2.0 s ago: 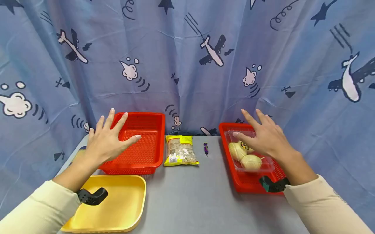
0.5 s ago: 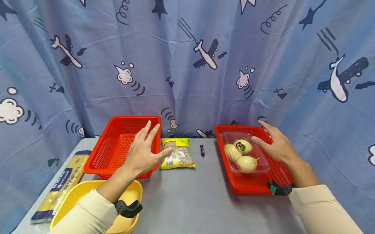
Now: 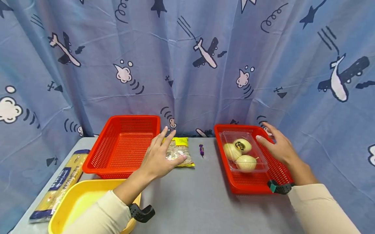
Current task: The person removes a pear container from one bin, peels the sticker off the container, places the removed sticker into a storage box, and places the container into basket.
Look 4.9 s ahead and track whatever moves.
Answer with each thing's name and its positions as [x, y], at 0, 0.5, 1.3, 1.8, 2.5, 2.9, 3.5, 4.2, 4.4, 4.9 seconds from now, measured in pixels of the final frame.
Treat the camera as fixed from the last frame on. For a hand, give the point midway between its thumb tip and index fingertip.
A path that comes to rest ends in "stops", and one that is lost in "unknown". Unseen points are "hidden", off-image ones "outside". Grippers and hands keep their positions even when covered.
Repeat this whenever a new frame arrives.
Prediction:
left hand: [187, 142] [205, 149] [225, 160] [233, 163] [243, 167] [246, 171] [249, 172] [246, 174] stops
right hand: [267, 129] [270, 131] [272, 135] [273, 139] [270, 143] [270, 146] [265, 150] [265, 153] [264, 154] [261, 156]

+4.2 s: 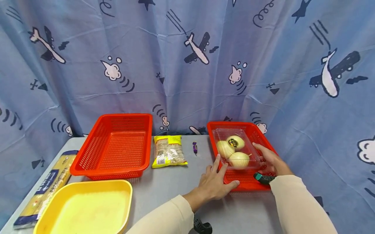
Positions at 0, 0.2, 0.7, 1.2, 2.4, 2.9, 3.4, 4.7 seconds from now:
clear plastic container of pears: [236, 150] [236, 150] [236, 149] [236, 149] [245, 147] [248, 143] [249, 139] [237, 142]
left hand: [239, 171] [239, 172] [239, 172] [239, 172] [239, 172] [239, 173] [239, 172] [233, 143]
right hand: [258, 150] [257, 151] [254, 152] [255, 151] [264, 147] [269, 144] [270, 140] [263, 144]

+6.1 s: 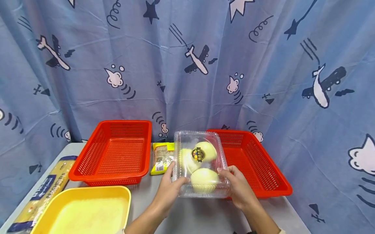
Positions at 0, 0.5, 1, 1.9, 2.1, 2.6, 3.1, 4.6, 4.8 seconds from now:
clear plastic container of pears: [200, 164] [190, 176] [184, 184] [178, 191] [178, 192] [177, 192] stops
left hand: [188, 168] [177, 180] [171, 189] [165, 196] [165, 196] [163, 196] [162, 198] [164, 201] [164, 201]
right hand: [228, 171] [217, 182] [210, 190] [205, 196] [205, 196] [204, 196] [201, 196] [199, 176] [195, 175]

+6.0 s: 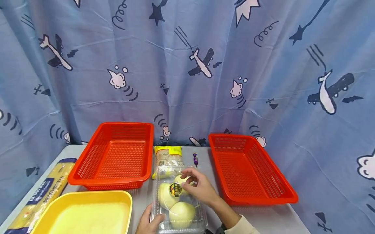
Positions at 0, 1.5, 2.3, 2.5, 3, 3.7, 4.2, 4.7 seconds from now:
round black and yellow sticker: [175, 190] [175, 190] [175, 190] [175, 190] [175, 190] [177, 187] [177, 184] [178, 183]
right hand: [187, 178] [179, 182] [179, 181] [179, 184] [180, 185] [185, 181] [187, 179] [188, 179]

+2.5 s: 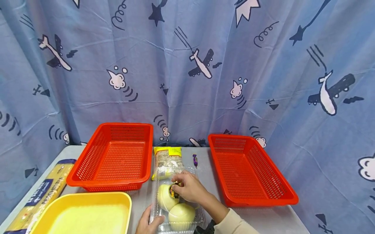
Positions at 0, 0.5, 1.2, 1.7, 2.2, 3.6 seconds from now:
round black and yellow sticker: [174, 191] [174, 191] [176, 188] [177, 185] stops
left hand: [165, 208] [165, 208] [165, 208] [165, 209] [163, 208] [130, 196]
right hand: [179, 185] [180, 186] [185, 182] [187, 181] stops

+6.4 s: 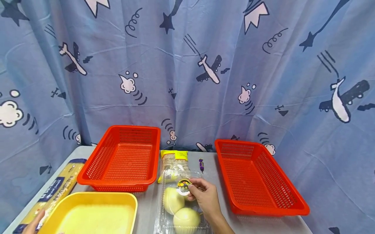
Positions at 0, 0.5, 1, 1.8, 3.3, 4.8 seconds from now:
round black and yellow sticker: [185, 187] [184, 187] [184, 188] [187, 183] [160, 174] [130, 177]
right hand: [195, 183] [195, 183] [195, 183] [198, 179] [172, 169] [142, 172]

